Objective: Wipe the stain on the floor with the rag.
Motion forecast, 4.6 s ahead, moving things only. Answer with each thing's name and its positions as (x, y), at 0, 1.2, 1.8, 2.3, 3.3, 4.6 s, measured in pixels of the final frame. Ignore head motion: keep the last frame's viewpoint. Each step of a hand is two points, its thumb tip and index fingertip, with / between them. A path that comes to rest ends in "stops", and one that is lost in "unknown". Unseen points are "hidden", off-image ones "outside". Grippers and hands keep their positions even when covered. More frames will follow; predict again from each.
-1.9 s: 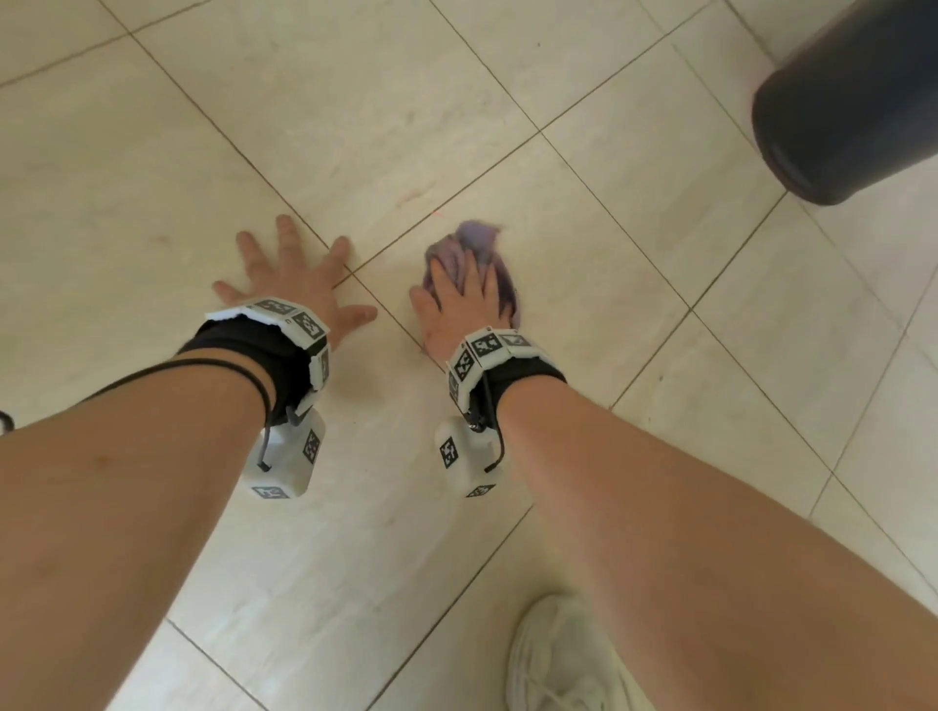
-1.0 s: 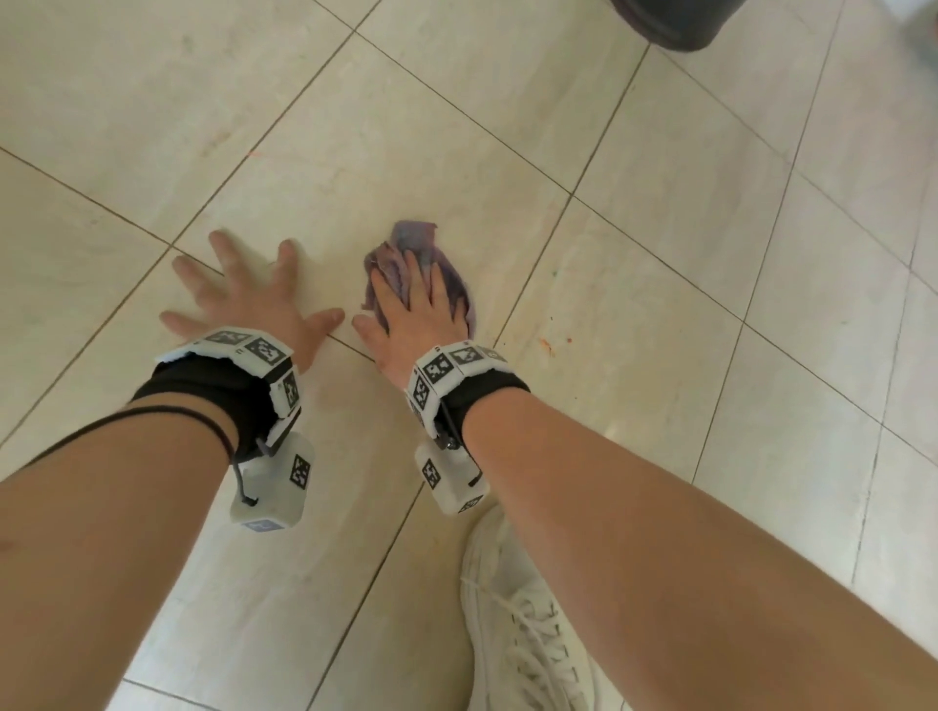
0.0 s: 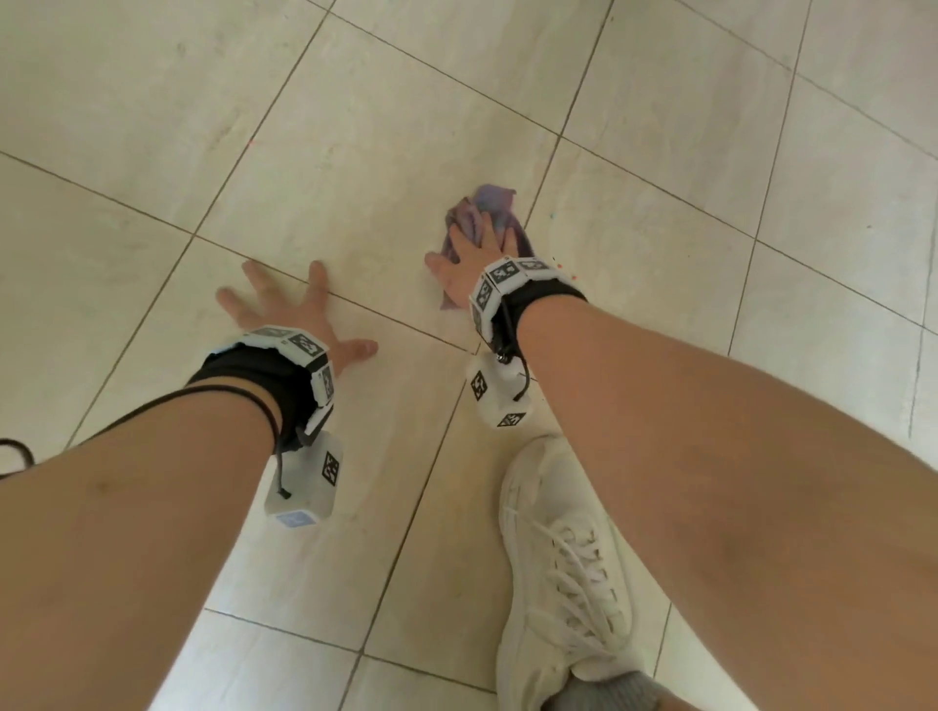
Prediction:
purple rag: (485, 232) (451, 319) (367, 537) (484, 375) (489, 580) (790, 487)
left hand: (382, 342)/(318, 262) (350, 399)/(311, 344) (284, 576)/(229, 528) (349, 578)/(275, 543) (373, 561)/(313, 528) (528, 401)/(451, 341)
right hand: (426, 259)/(453, 218) (420, 375)/(406, 323) (356, 626)/(320, 574) (463, 437)/(449, 382) (535, 677)/(486, 613) (754, 489)/(775, 466)

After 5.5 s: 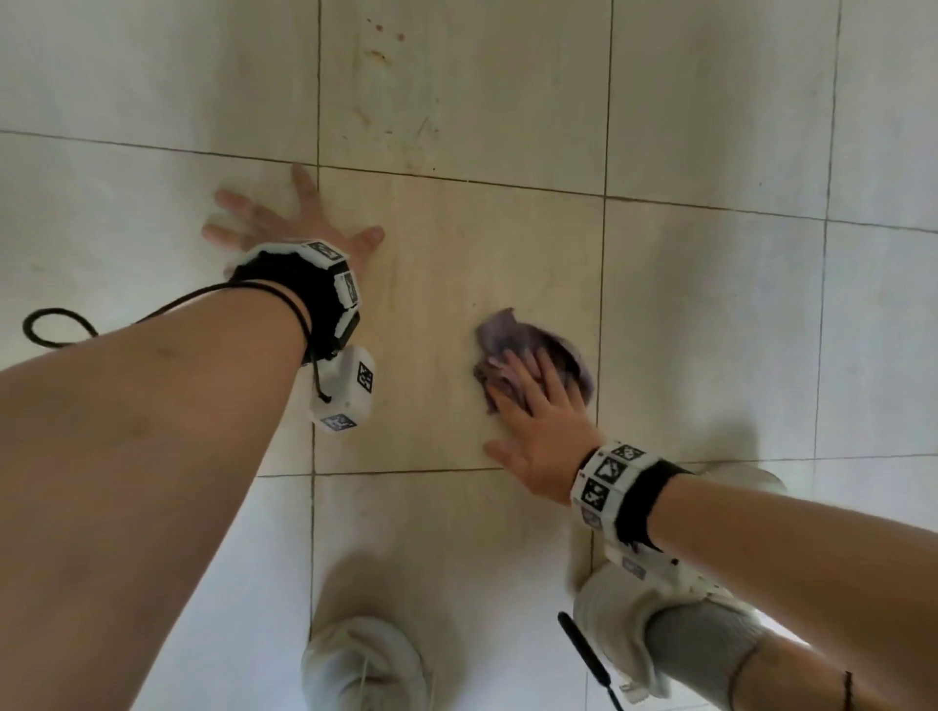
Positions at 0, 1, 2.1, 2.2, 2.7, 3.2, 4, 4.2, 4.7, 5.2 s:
purple rag: (529, 361) (447, 231) (514, 252) (522, 195) (489, 179) (705, 189) (689, 104) (601, 80) (715, 157) (853, 109)
left hand: (388, 228)/(301, 169) (368, 240)/(300, 176) (364, 237)/(299, 177) (363, 237)/(297, 177) (392, 220)/(295, 174) (453, 200)/(302, 170) (454, 202)/(304, 166) (451, 206)/(307, 166) (509, 199)/(418, 108) (644, 221)/(595, 116)
right hand: (483, 442)/(486, 373) (430, 305)/(411, 260) (516, 336)/(499, 303) (509, 275)/(489, 230) (465, 253)/(453, 203) (639, 207)/(673, 182) (615, 128)/(655, 101) (523, 119)/(561, 77) (643, 165)/(686, 142) (778, 95)/(815, 96)

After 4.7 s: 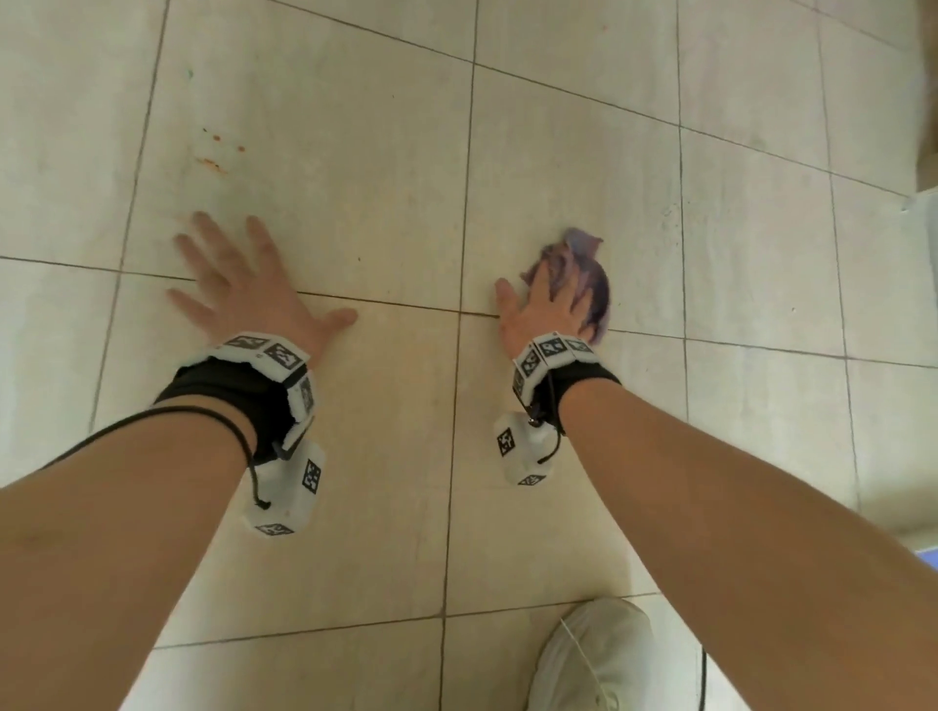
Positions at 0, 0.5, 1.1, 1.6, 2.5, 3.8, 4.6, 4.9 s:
purple rag: (570, 279) (696, 241) (700, 230) (583, 180) (424, 227) (320, 285) (220, 241) (195, 162)
left hand: (354, 312)/(246, 219) (506, 335)/(456, 233) (516, 323)/(472, 212) (512, 316)/(477, 216) (280, 263)/(189, 168) (181, 335)/(26, 240) (158, 302)/(35, 207) (157, 297)/(24, 186)
right hand: (501, 283)/(547, 262) (629, 224)/(667, 226) (638, 232)/(672, 218) (512, 216)/(546, 172) (327, 271)/(394, 215) (248, 352)/(288, 284) (185, 327)/(193, 266) (172, 269)/(172, 195)

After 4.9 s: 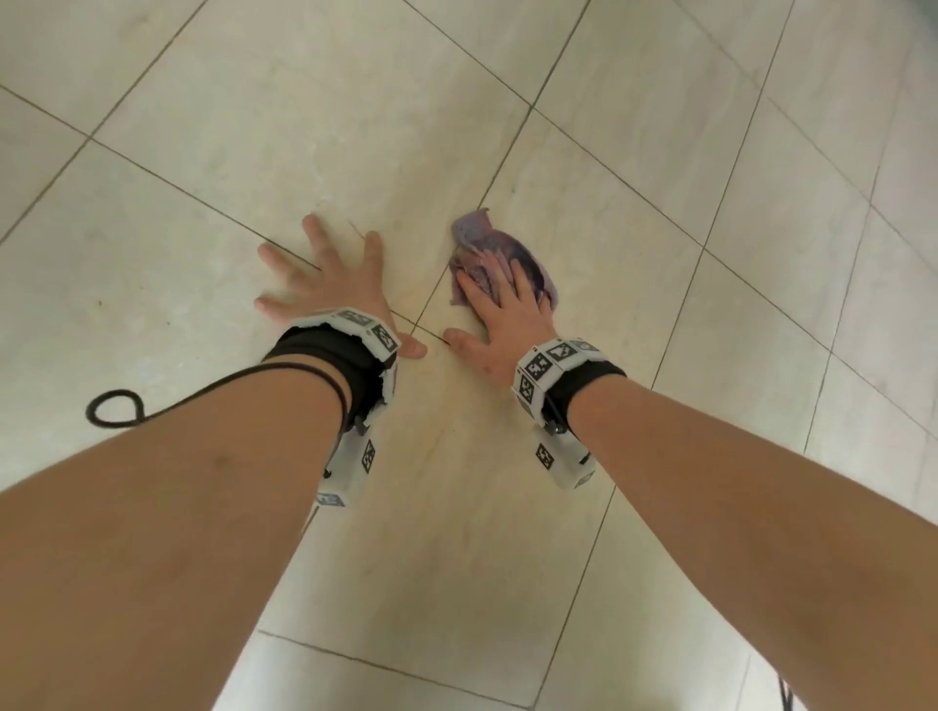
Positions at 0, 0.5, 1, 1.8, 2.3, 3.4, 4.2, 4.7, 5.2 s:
purple rag: (500, 261) (489, 274) (557, 195) (487, 281) (485, 291) (518, 301) (500, 239) (464, 351) (555, 340)
left hand: (431, 353)/(374, 231) (433, 352)/(382, 222) (428, 352)/(381, 224) (420, 353)/(356, 255) (419, 350)/(354, 253) (422, 351)/(357, 253) (420, 349)/(358, 251) (382, 385)/(357, 281) (414, 382)/(371, 281)
right hand: (444, 332)/(461, 270) (442, 343)/(449, 286) (495, 216)/(529, 176) (444, 324)/(451, 324) (440, 326)/(432, 281) (499, 329)/(499, 279) (470, 264)/(486, 217) (438, 389)/(425, 333) (527, 373)/(521, 323)

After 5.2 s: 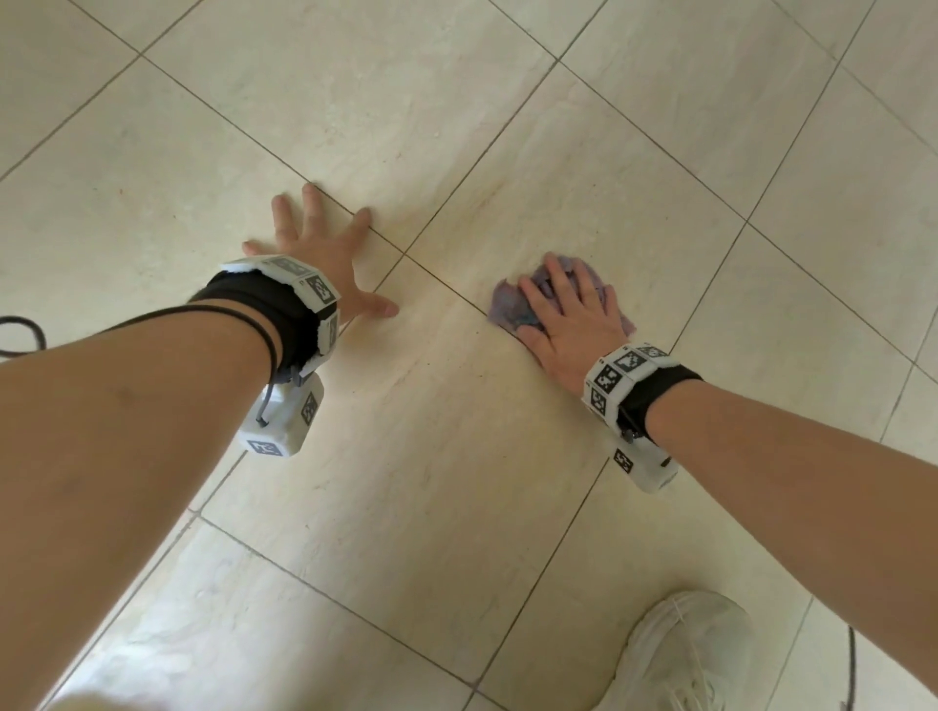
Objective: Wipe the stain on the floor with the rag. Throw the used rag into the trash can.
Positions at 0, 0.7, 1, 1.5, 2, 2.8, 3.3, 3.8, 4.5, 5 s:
purple rag: (554, 295) (487, 199) (469, 232) (487, 229) (574, 253) (527, 278) (502, 205) (502, 226) (577, 228) (589, 124)
left hand: (397, 314)/(369, 210) (398, 314)/(368, 209) (398, 315)/(370, 209) (394, 312)/(369, 209) (394, 315)/(369, 211) (390, 312)/(365, 211) (393, 313)/(368, 210) (393, 313)/(370, 208) (404, 294)/(376, 205) (479, 150)/(430, 100)
right hand: (519, 325)/(521, 275) (451, 219)/(468, 176) (484, 213)/(531, 173) (441, 237)/(465, 192) (534, 266)/(543, 223) (483, 288)/(516, 242) (464, 223)/(486, 170) (474, 229)/(496, 198) (574, 229)/(585, 214) (585, 118)/(596, 110)

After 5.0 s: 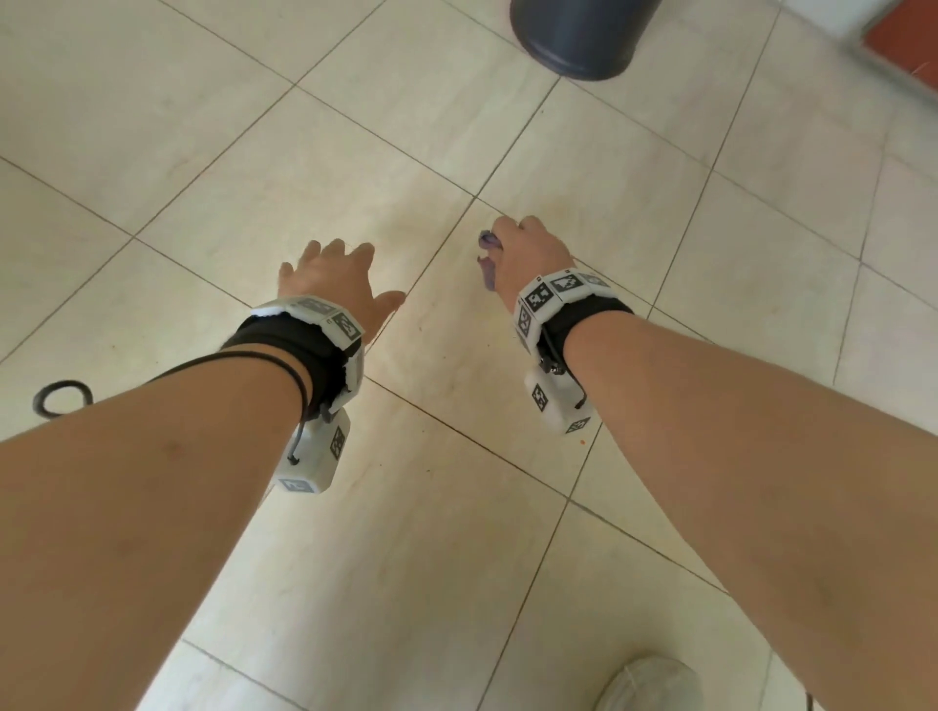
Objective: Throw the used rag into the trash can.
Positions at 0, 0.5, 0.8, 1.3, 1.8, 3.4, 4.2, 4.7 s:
purple rag: (492, 257) outside hidden hidden hidden outside outside outside
left hand: (402, 289)/(363, 252) outside unknown
right hand: (487, 254)/(498, 245) outside unknown

